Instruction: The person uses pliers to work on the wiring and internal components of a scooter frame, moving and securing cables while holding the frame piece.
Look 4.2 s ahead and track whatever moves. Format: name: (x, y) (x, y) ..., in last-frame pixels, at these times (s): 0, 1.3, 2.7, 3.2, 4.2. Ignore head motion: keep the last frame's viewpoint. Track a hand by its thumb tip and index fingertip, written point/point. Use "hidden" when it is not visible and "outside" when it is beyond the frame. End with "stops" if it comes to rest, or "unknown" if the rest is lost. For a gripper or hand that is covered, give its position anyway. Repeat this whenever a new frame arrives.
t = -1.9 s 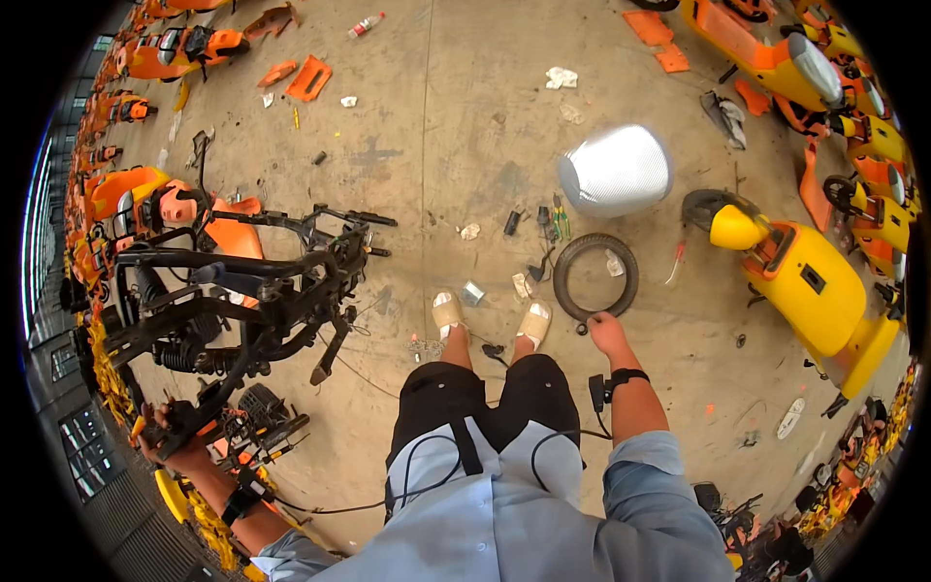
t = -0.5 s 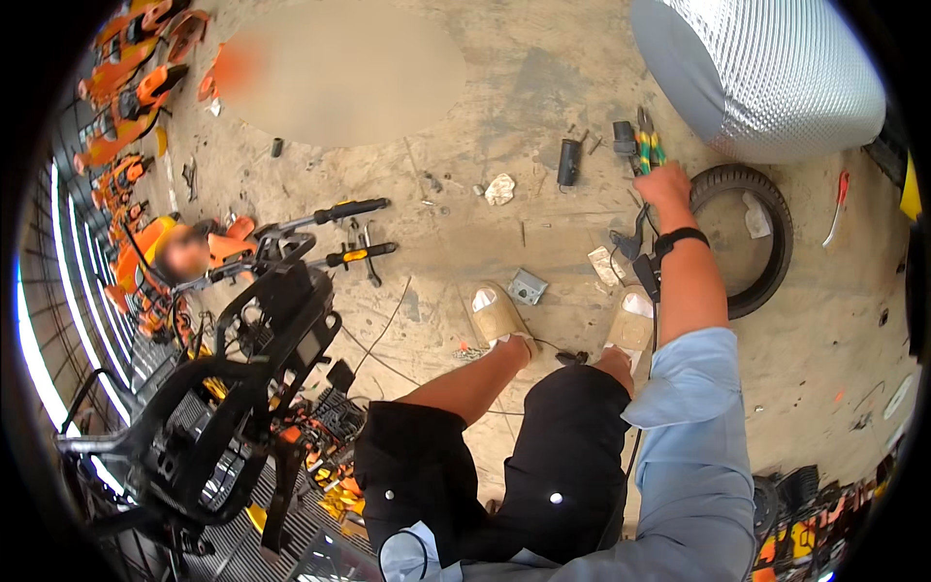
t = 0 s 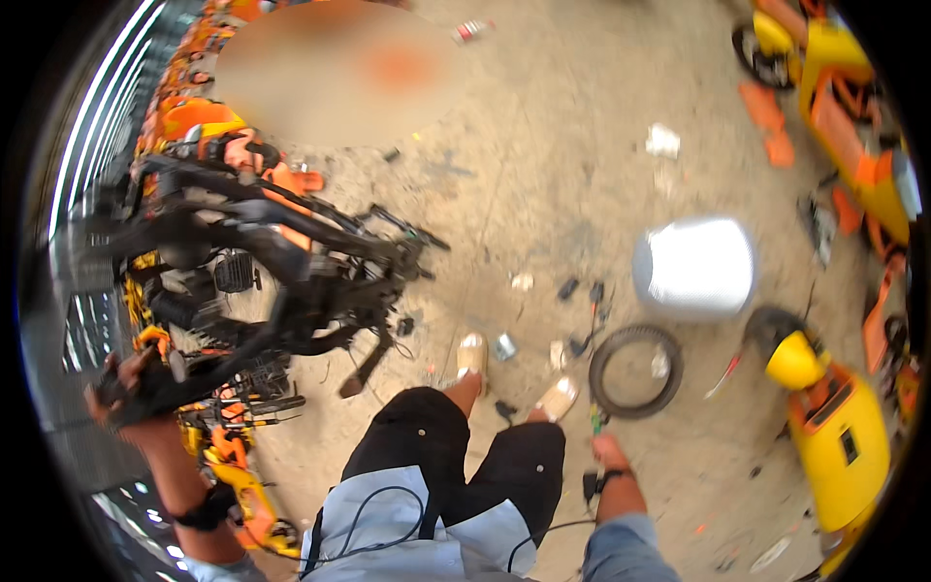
green and yellow pliers: (599, 423) (155, 464) (125, 391) (108, 441) (202, 421)
black scooter frame with shock absorbers: (262, 276) (121, 288) (165, 289) stops
left hand: (97, 393)/(111, 349) (121, 357)/(112, 313) (157, 255)/(170, 233) stops
right hand: (585, 437)/(587, 443) (161, 439)/(158, 407) (178, 434)/(175, 459) (181, 472)/(183, 494) (249, 440)/(263, 456)

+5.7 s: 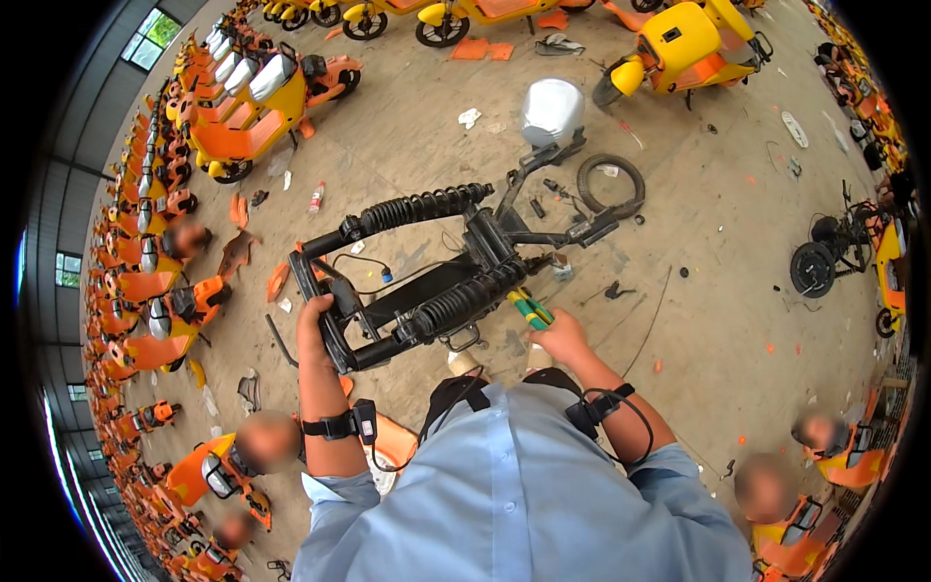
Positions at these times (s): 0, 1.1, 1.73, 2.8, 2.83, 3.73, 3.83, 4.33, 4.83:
green and yellow pliers: (531, 310) (559, 267) (555, 269) (516, 297) (525, 298) (465, 162) (435, 156) (461, 166) (425, 173)
black scooter frame with shock absorbers: (444, 276) (401, 281) (407, 284) (394, 278) (394, 276) (411, 266) (408, 269) (406, 263) (402, 271)
right hand: (532, 336)/(547, 323) (546, 310)/(563, 285) (542, 308)/(552, 293) (507, 322)/(526, 303) (511, 318)/(528, 304) (470, 204)/(467, 190) (442, 196)/(446, 177) (463, 204)/(466, 193) (430, 202)/(440, 186)

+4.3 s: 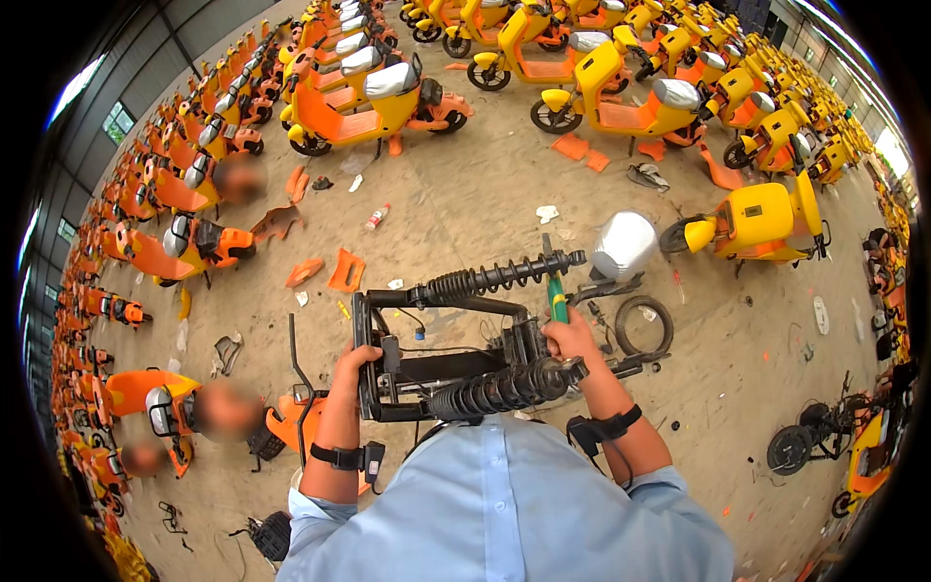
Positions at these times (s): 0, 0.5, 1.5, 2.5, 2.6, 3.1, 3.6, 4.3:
green and yellow pliers: (556, 291) (530, 289) (493, 290) (559, 429) (567, 429) (493, 434) (366, 415) (356, 419)
black scooter frame with shock absorbers: (473, 354) (468, 361) (459, 380) (487, 393) (484, 393) (458, 390) (453, 376) (453, 384)
left hand: (375, 352)/(382, 336) (383, 354)/(388, 339) (387, 368)/(389, 351) (394, 367)/(396, 349) (398, 367)/(400, 349) (392, 353)/(393, 346) (391, 346)/(402, 332) (403, 362)/(409, 356)
right hand: (545, 327)/(547, 315) (526, 319)/(535, 305) (503, 328)/(513, 295) (554, 443)/(581, 409) (557, 451)/(587, 416) (494, 469)/(528, 425) (404, 469)/(401, 421) (389, 477)/(391, 428)

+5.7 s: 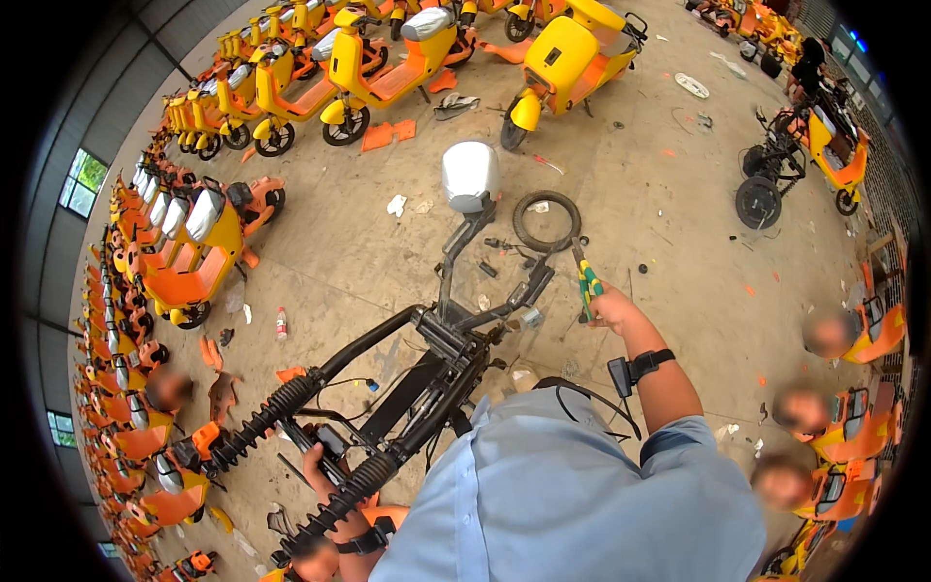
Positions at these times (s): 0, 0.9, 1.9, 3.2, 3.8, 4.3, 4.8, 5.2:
green and yellow pliers: (588, 281) (584, 260) (587, 257) (590, 321) (564, 329) (569, 308) (562, 312) (561, 311)
black scooter frame with shock absorbers: (412, 381) (431, 365) (430, 369) (435, 369) (439, 364) (437, 363) (442, 358) (442, 358)
left hand: (316, 445)/(309, 429) (321, 438)/(316, 417) (314, 421)/(314, 418) (340, 439)/(335, 435) (347, 422)/(341, 423) (354, 417)/(345, 419) (346, 417)/(335, 414) (338, 397)/(332, 396)
right hand: (590, 312)/(585, 289) (585, 282)/(587, 281) (586, 280)/(583, 275) (595, 341)/(592, 333) (569, 348)/(566, 337) (556, 312)/(560, 316) (558, 327)/(559, 325) (555, 324)/(554, 320)

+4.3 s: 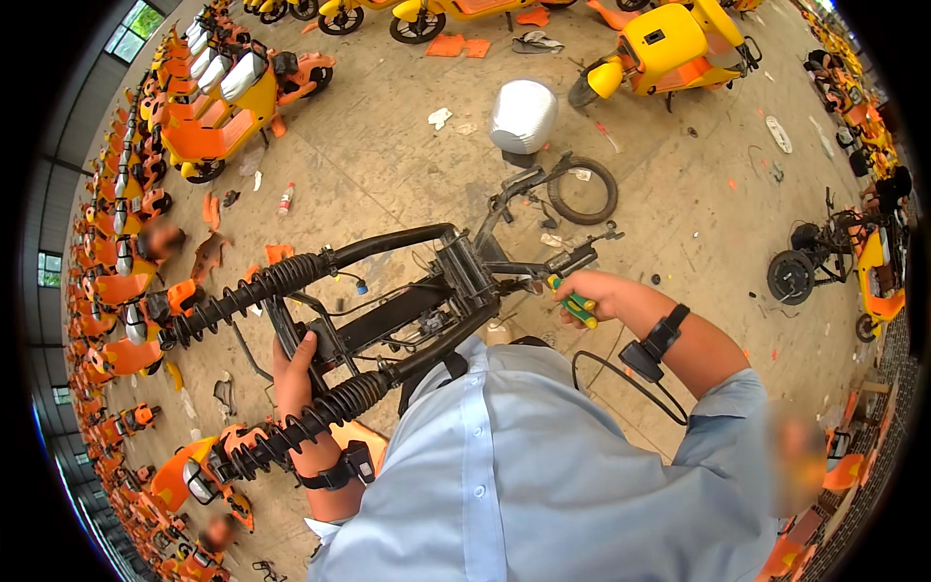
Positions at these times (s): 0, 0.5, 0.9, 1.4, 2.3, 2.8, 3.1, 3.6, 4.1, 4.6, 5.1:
green and yellow pliers: (569, 297) (560, 297) (560, 295) (557, 304) (559, 289) (580, 299) (573, 271) (564, 267) (567, 266) (566, 261) (566, 255)
black scooter frame with shock absorbers: (412, 303) (420, 298) (422, 295) (391, 299) (382, 305) (393, 306) (402, 305) (404, 306) (441, 284) (436, 280) (423, 280)
left hand: (309, 332)/(302, 329) (302, 328)/(294, 320) (302, 303)/(299, 298) (303, 327)/(295, 316) (303, 325)/(294, 317) (302, 320)/(296, 312) (301, 318)/(298, 311) (302, 317)/(297, 310) (322, 286)/(303, 277) (327, 265)/(307, 255) (314, 282)/(296, 274)
right hand: (554, 295)/(556, 300) (551, 310)/(552, 308) (549, 306)/(549, 300) (545, 307)/(547, 303) (559, 313)/(555, 292) (573, 312)/(574, 294) (566, 292)/(574, 267) (563, 288)/(574, 246) (577, 284)/(579, 245) (574, 283)/(573, 241) (568, 281)/(580, 240)

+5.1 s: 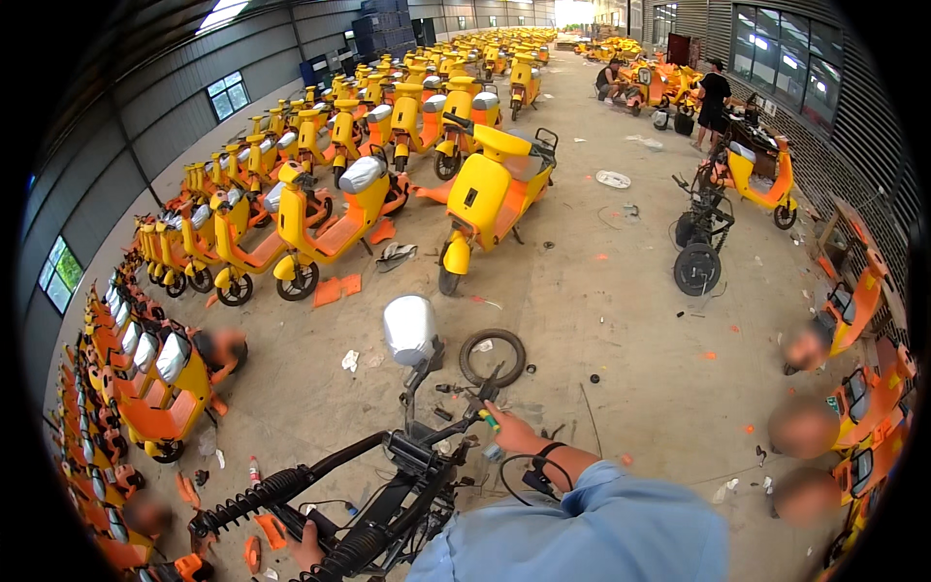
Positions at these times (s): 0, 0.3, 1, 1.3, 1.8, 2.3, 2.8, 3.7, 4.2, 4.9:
green and yellow pliers: (489, 419) (517, 433) (555, 462) (538, 458) (552, 467) (545, 467) (553, 459) (528, 399) (524, 390) (520, 392)
right hand: (503, 436)/(492, 401) (525, 449)/(520, 425) (562, 472)/(564, 470) (548, 467)/(549, 465) (561, 478)/(564, 476) (555, 478)/(558, 477) (561, 471)/(564, 467) (527, 425)/(529, 409) (524, 410)/(532, 397) (509, 388)/(516, 388)

